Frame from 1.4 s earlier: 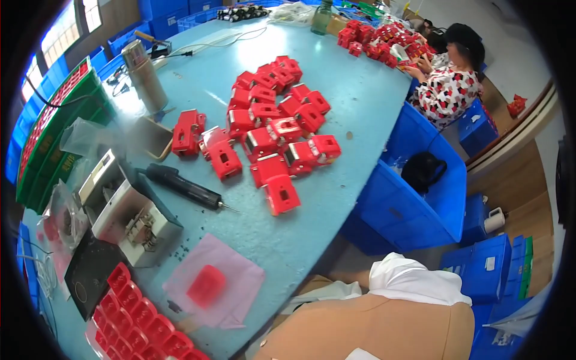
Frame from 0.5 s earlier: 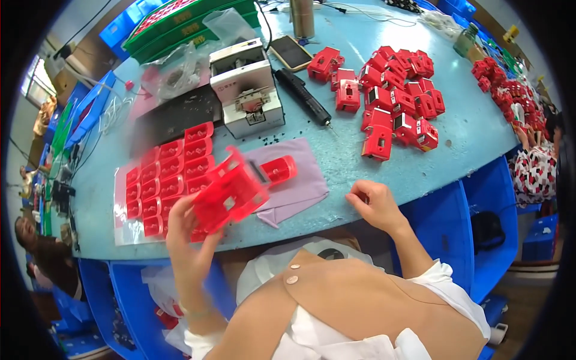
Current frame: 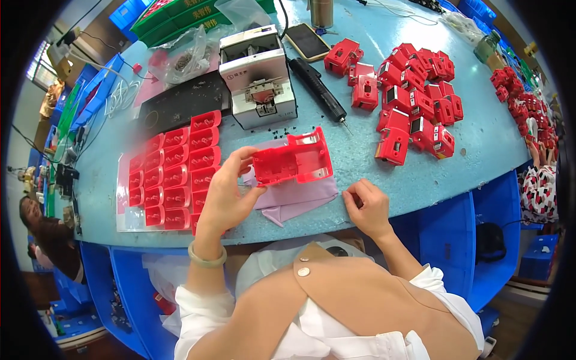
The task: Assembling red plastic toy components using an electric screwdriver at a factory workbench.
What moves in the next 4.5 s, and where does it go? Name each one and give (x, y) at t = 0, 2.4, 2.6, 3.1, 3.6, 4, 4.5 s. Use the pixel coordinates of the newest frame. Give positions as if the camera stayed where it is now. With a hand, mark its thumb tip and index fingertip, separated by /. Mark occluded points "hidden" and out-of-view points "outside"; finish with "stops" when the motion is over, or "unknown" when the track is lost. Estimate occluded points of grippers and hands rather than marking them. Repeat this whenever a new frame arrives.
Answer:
red toy truck body: (292, 160) (306, 130) (305, 130) (300, 134) (303, 130) stops
left hand: (264, 188)/(257, 152) (300, 156)/(275, 125) (308, 155)/(277, 127) (295, 164)/(266, 130) (300, 157)/(272, 127) unknown
right hand: (347, 192)/(353, 196) (368, 158)/(376, 157) (368, 160)/(374, 160) (365, 167)/(371, 166) (368, 162)/(373, 162) stops

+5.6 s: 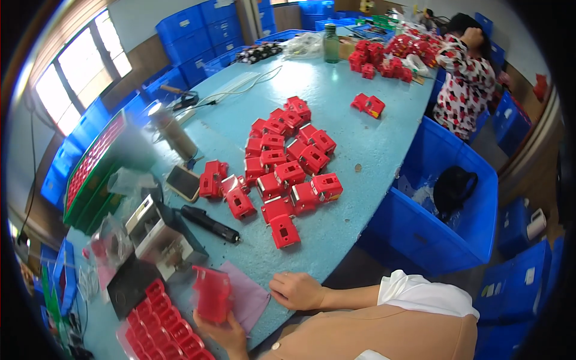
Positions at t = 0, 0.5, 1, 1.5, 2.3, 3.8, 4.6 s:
black electric screwdriver: (211, 224) (211, 224) (211, 224) (222, 227) (193, 171) (238, 243) (173, 202)
red toy truck body: (212, 295) (223, 348) (203, 353) outside (184, 328) (188, 323) (188, 320)
left hand: (225, 311)/(194, 306) outside outside outside (195, 346)/(169, 334) (194, 333)/(171, 322) (197, 336)/(171, 326)
right hand: (273, 291)/(278, 288) (286, 349)/(290, 349) (270, 345)/(274, 346) (203, 304)/(186, 289) (106, 281)/(99, 261) (159, 318)/(148, 310) (122, 289)/(114, 275)

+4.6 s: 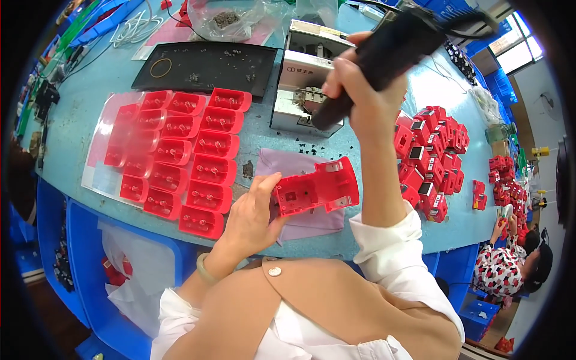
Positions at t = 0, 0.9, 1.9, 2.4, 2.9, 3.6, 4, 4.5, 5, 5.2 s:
black electric screwdriver: (378, 65) (347, 164) (376, 67) (361, 167) (330, 157) (503, 156) (433, 175) (426, 176) (443, 191) (455, 186)
red toy truck body: (316, 189) (278, 195) (298, 196) (286, 209) (365, 197) (343, 215) (41, 164) (40, 169) (36, 156) (36, 156)
small red plastic roof piece: (114, 157) (114, 157) (114, 157) (114, 157) (114, 157) (114, 157) (114, 157) (114, 157) (110, 159) (98, 163)
left hand: (285, 213)/(276, 174) (279, 211)/(273, 174) (280, 216)/(267, 175) (283, 218)/(276, 178) (286, 211)/(285, 179) (292, 220)/(279, 175) (43, 192)/(51, 169) (45, 175)/(52, 167) (93, 180)/(90, 177) (94, 183)/(90, 182)
right hand: (332, 60)/(348, 33) (291, 174)/(311, 150) (322, 70)/(338, 36) (288, 176)/(308, 140) (272, 183)/(282, 152) (464, 141)/(474, 117) (416, 183)/(433, 176) (413, 183)/(427, 179) (428, 180)/(432, 175) (441, 170)/(446, 161)

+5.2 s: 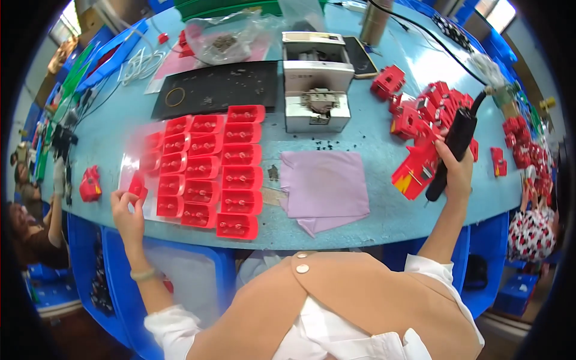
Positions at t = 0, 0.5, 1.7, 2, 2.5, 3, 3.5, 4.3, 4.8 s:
black electric screwdriver: (453, 151) (448, 140) (452, 135) (452, 121) (358, 51) (380, 122) (373, 125) (391, 59) (380, 79)
red toy truck body: (417, 167) (394, 146) (350, 176) (347, 176) (339, 172) (331, 176) (327, 177) (334, 171) (334, 174)
small red plastic roof piece: (138, 187) (329, 177) hidden hidden hidden hidden hidden hidden hidden
left hand: (140, 201)/(137, 200) (326, 194)/(327, 168) (330, 188)/(334, 153) (326, 188)/(330, 154) (321, 189)/(317, 154) (309, 194)/(307, 158) (309, 193)/(307, 158) (311, 189)/(307, 152) (308, 194)/(303, 158)
right hand: (439, 140)/(443, 132) (426, 139)/(431, 120) (441, 131)/(441, 111) (452, 113)/(450, 91) (331, 54)/(333, 38) (342, 130)/(349, 100) (338, 130)/(346, 107) (368, 44)/(378, 30) (346, 80)/(351, 50)

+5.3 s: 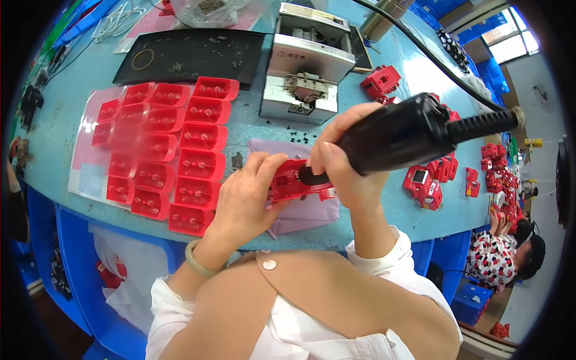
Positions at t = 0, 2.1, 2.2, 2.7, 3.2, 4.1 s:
black electric screwdriver: (383, 139) (360, 146) (356, 149) (420, 72) (402, 49) (354, 139)
red toy truck body: (295, 181) (277, 182) (274, 182) (305, 181) (299, 178) (274, 191)
left hand: (282, 199)/(284, 157) (280, 199)/(268, 159) (281, 199)/(268, 160) (278, 202)/(270, 161) (274, 202)/(261, 158) (282, 203)/(263, 164)
right hand: (319, 146)/(339, 121) (287, 157)/(306, 130) (278, 166)/(292, 136) (376, 56)/(397, 27) (332, 31)/(350, 11) (274, 160)/(289, 120)

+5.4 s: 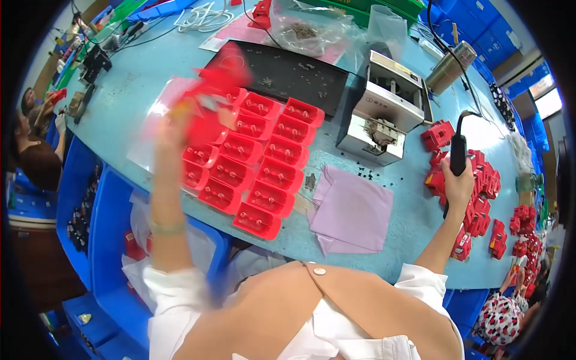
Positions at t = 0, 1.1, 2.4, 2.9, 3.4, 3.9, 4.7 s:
black electric screwdriver: (456, 166) (475, 189) (483, 201) (484, 189) (481, 193) (462, 201) (473, 216)
red toy truck body: (209, 97) (150, 93) stops
red toy truck body: (437, 175) (448, 168) (395, 205) (391, 203) (375, 154) (420, 198) (441, 207)
small red plastic roof piece: hidden (281, 145) hidden hidden (392, 197) stops
left hand: (191, 115)/(189, 101) (268, 166)/(266, 162) (373, 215)/(393, 186) (369, 213)/(390, 183) (372, 186)/(373, 144) (404, 210)/(421, 175) (386, 188)/(385, 187)
right hand: (444, 161)/(457, 160) (456, 190)/(463, 177) (468, 194)/(474, 179) (477, 185)/(482, 167) (473, 189)/(477, 172) (447, 207)/(450, 189) (465, 216)/(465, 203)

